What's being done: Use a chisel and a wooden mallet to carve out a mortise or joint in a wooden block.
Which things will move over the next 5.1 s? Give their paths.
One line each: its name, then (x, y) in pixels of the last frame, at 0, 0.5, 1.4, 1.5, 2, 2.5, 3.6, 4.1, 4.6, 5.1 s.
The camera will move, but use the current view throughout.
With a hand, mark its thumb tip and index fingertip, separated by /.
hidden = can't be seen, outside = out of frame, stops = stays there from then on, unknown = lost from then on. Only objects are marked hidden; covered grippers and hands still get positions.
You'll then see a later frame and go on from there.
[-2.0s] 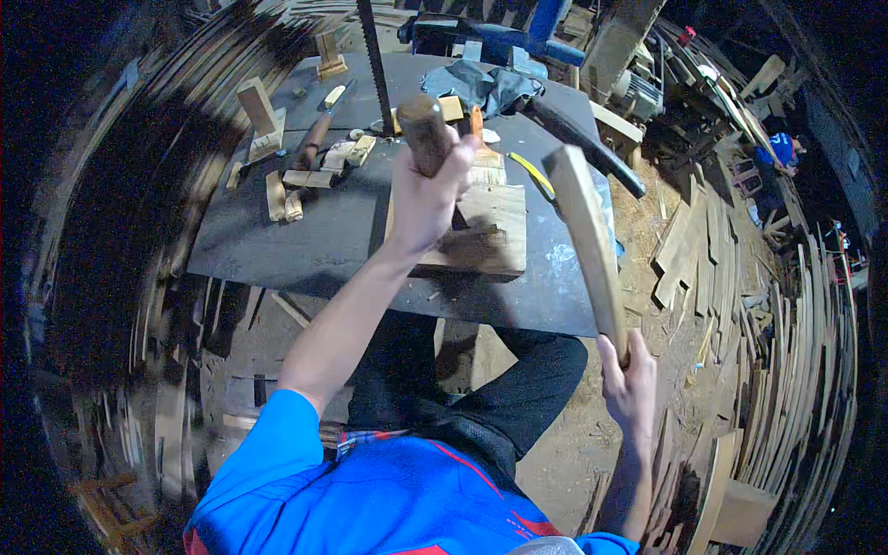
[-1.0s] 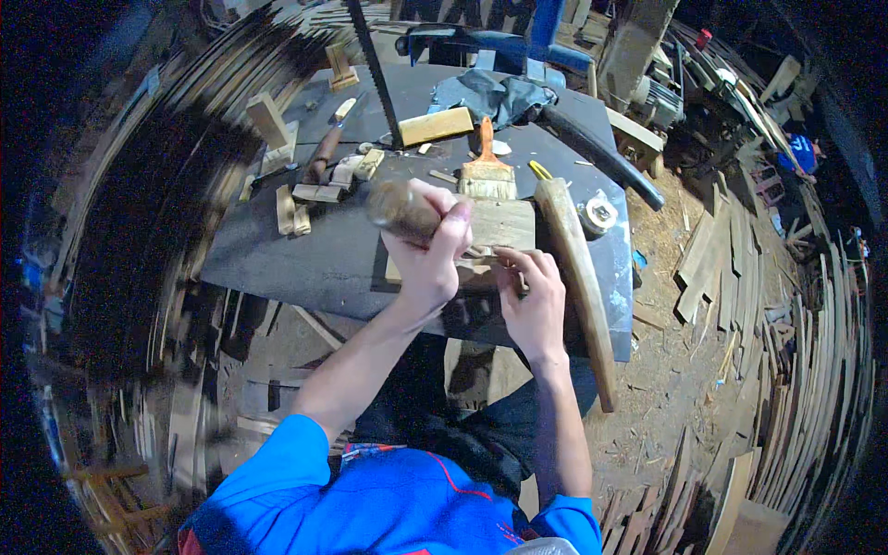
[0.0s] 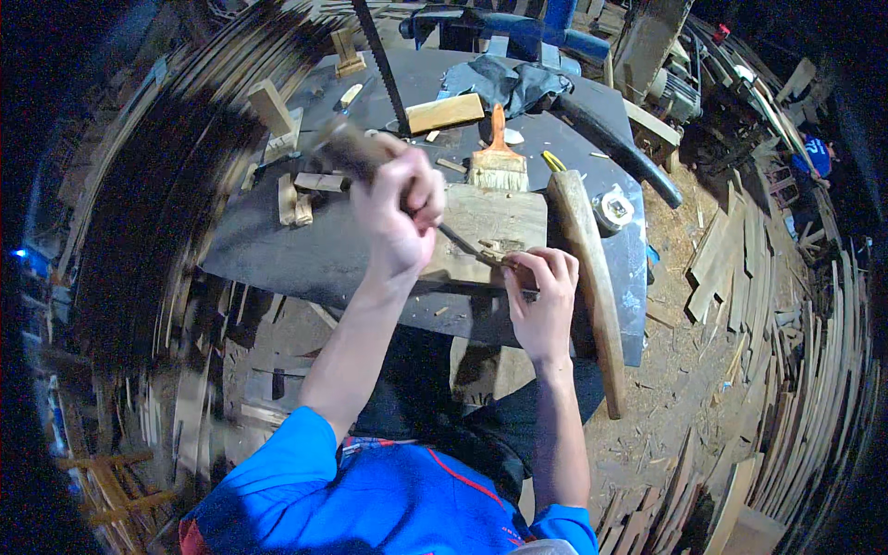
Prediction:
wooden-handled chisel: (402, 194) (457, 180) (478, 185) (503, 258) (515, 350) (433, 201) (503, 164) (508, 148) (512, 147) (529, 151)
long wooden mallet: (595, 284) (595, 284) (595, 284) (595, 284) (595, 284) (595, 284) (595, 284) (595, 284) (588, 267) (715, 243)
left hand: (410, 151)/(404, 164) (493, 149)/(474, 167) (527, 177)/(512, 190) (538, 286)/(533, 267) (546, 383)/(578, 341) (465, 170)/(455, 204) (558, 147)/(547, 162) (552, 127)/(539, 152) (556, 125)/(546, 141) (567, 137)/(550, 151)
right hand: (511, 274)/(517, 259) (508, 277)/(516, 260) (501, 271)/(509, 257) (505, 282)/(517, 260) (500, 269)/(509, 254) (511, 275)/(520, 259) (508, 274)/(515, 258) (506, 273)/(514, 266) (555, 284)/(587, 251) (713, 304)/(707, 315)

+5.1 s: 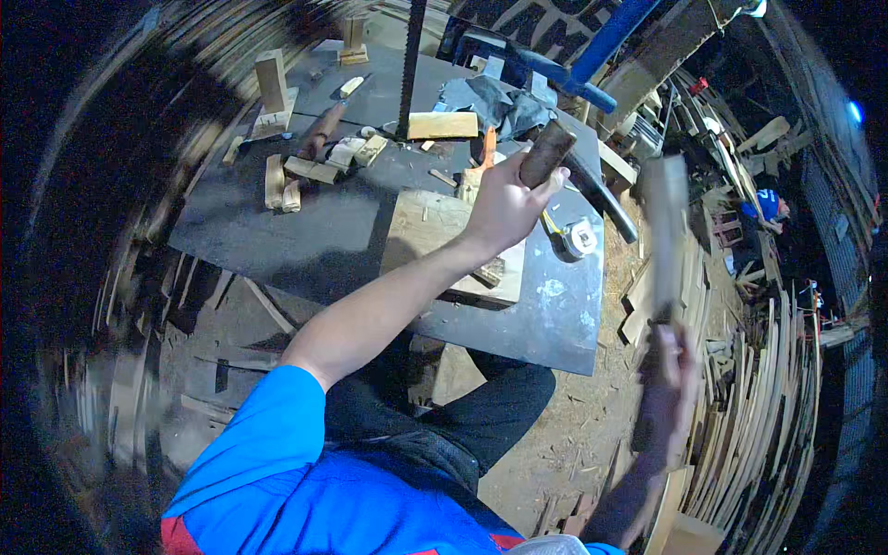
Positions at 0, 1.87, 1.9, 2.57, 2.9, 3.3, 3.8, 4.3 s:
wooden-handled chisel: (527, 180) (470, 216) (473, 213) (438, 238) (366, 193) (366, 195) (472, 310) (475, 335)
long wooden mallet: (667, 277) (512, 268) (513, 267) (530, 274) stops
small thin wood chip: (484, 276) (484, 276) (484, 276) (460, 271) (449, 268) hidden hidden hidden
left hand: (565, 175)/(545, 183) (514, 217)/(497, 214) (515, 217)/(493, 216) (470, 230)/(450, 228) (344, 136)/(350, 175) (380, 155)/(373, 170) (490, 327)/(501, 307) (478, 346)/(488, 320)
right hand: (665, 326)/(657, 334) (505, 293)/(529, 283) (504, 290)/(528, 279) (463, 291)/(475, 268) (450, 282)/(456, 270) (449, 281)/(456, 268) (441, 329)/(450, 293) (547, 319)/(561, 304)

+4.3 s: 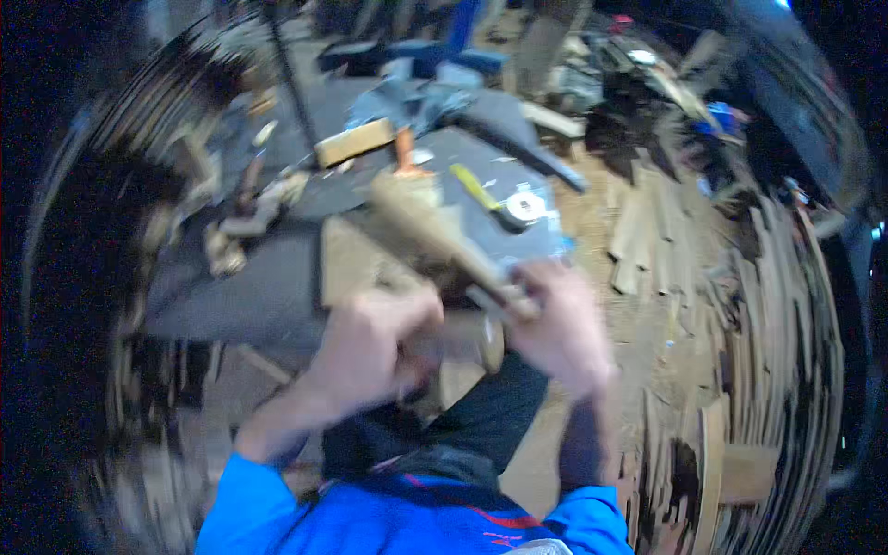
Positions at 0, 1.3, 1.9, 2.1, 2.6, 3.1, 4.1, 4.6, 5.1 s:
wooden-handled chisel: (423, 340) (381, 229) (380, 224) (380, 225) (378, 217) (382, 225) (451, 216) (431, 219) (423, 220)
long wooden mallet: (469, 259) (473, 260) (468, 256) (469, 255) (467, 255) (461, 247) (636, 162) (641, 154) (517, 222)
left hand: (431, 350)/(430, 321) (421, 204)/(403, 222) (417, 192)/(402, 207) (423, 196)/(405, 214) (418, 195)/(404, 207) (427, 200)/(412, 215) (481, 203)/(476, 187) (467, 205)/(462, 202) (458, 205)/(457, 207)
right hand: (507, 301)/(517, 281) (501, 312)/(522, 297) (501, 312)/(521, 297) (499, 311)/(520, 297) (496, 314)/(517, 302) (496, 314)/(517, 296) (657, 352)/(679, 332) (622, 370)/(673, 328) (589, 370)/(626, 361)

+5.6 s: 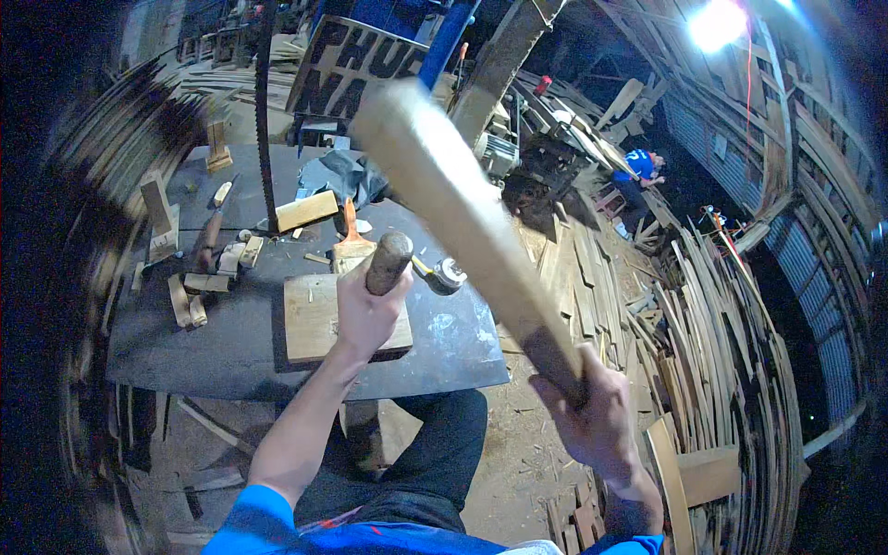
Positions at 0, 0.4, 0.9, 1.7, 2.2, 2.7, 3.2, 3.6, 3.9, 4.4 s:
wooden-handled chisel: (377, 282) (371, 278) (361, 285) (344, 293) (354, 312) (369, 284) (387, 273) (387, 276) (386, 275) (384, 269)
long wooden mallet: (488, 247) (474, 261) (475, 282) (466, 301) (452, 296) (507, 307) (615, 261) (620, 244) (633, 256) (615, 267)
left hand: (406, 268)/(400, 279) (398, 263)/(393, 277) (388, 272)/(381, 283) (373, 277)/(363, 293) (386, 301)/(380, 297) (414, 301)/(396, 290) (423, 280)/(409, 291) (421, 289)/(403, 297) (420, 284)/(403, 290) (420, 279)/(400, 293)
right hand: (533, 381)/(564, 370) (516, 393)/(534, 375) (490, 388)/(491, 391) (456, 375)/(467, 363) (450, 363)/(460, 358) (495, 406)/(509, 383) (579, 352)/(580, 341) (596, 302)/(595, 306) (623, 323)/(631, 295) (610, 338)/(615, 324)

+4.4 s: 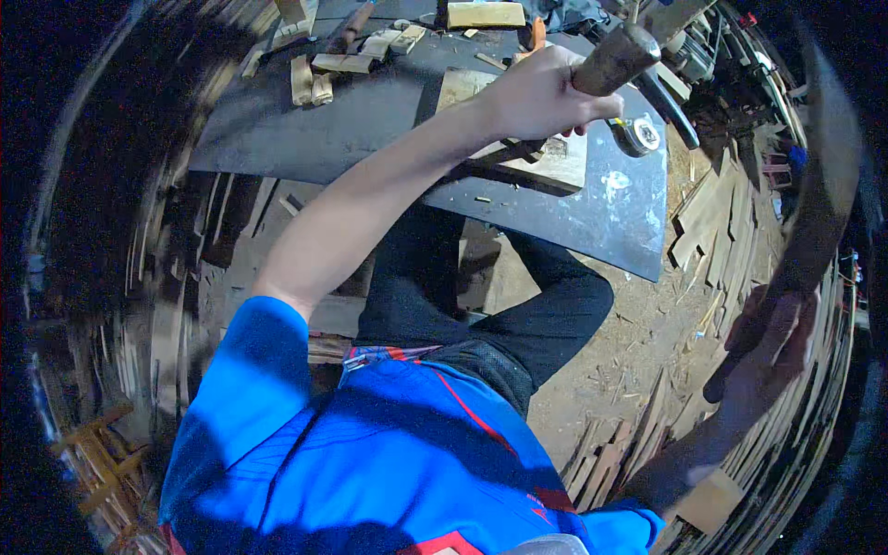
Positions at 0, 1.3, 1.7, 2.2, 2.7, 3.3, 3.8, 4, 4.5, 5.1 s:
wooden-handled chisel: (580, 86) (419, 82) (416, 89) (384, 85) (528, 144) (423, 74) (389, 58) (442, 48) (520, 49) (519, 58)
long wooden mallet: (819, 229) (579, 144) (564, 141) (564, 141) (564, 141) (564, 141) (564, 141) (564, 141) (572, 160) (566, 156)
small thin wood chip: (523, 150) hidden (553, 122) (588, 150) (597, 172) (591, 175) (503, 146) (523, 137) stops
left hand: (622, 114)/(588, 121) (424, 48)/(433, 80) (340, 52)/(416, 73) (377, 36)/(387, 66) (578, 175)/(571, 160) (477, 76)/(452, 71) outside/(396, 48) outside/(453, 35) (575, 38)/(563, 53) (569, 45)/(546, 64)
right hand: (787, 299)/(788, 288) (593, 199)/(614, 199) (562, 163)/(593, 144) (595, 165)/(605, 157) (599, 185)/(600, 173) (578, 184)/(596, 176) (515, 161)/(523, 148) (551, 171)/(566, 152) (598, 209)/(622, 190) (574, 194)/(605, 181)

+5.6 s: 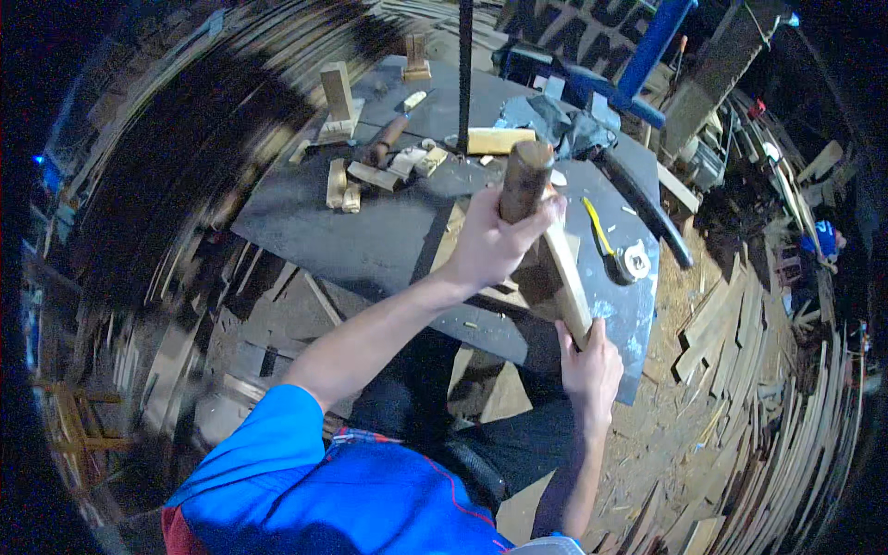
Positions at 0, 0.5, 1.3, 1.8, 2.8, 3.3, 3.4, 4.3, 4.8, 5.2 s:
wooden-handled chisel: (515, 208) (454, 217) (451, 202) (470, 193) (496, 242) (521, 153) (542, 143) (425, 132) (533, 170) (545, 172)
long wooden mallet: (565, 275) (552, 250) (545, 254) (605, 253) (639, 273) (641, 275) (639, 275) (679, 295) (673, 336) (676, 341)
left hand: (561, 207)/(554, 210) (480, 183)/(457, 204) (470, 166)/(456, 191) (495, 159)/(485, 173) (489, 248)/(509, 231) (574, 178)/(550, 177) (583, 127)/(549, 148) (376, 71)/(438, 83) (539, 120)/(555, 126) (569, 143)/(560, 163)
right hand: (565, 325)/(591, 337) (563, 326)/(589, 335) (559, 325)/(583, 337) (598, 335)/(593, 348) (601, 348)/(599, 356) (604, 348)/(602, 358) (603, 345)/(602, 357) (620, 348)/(612, 358) (649, 347)/(637, 357) (651, 352)/(638, 360)

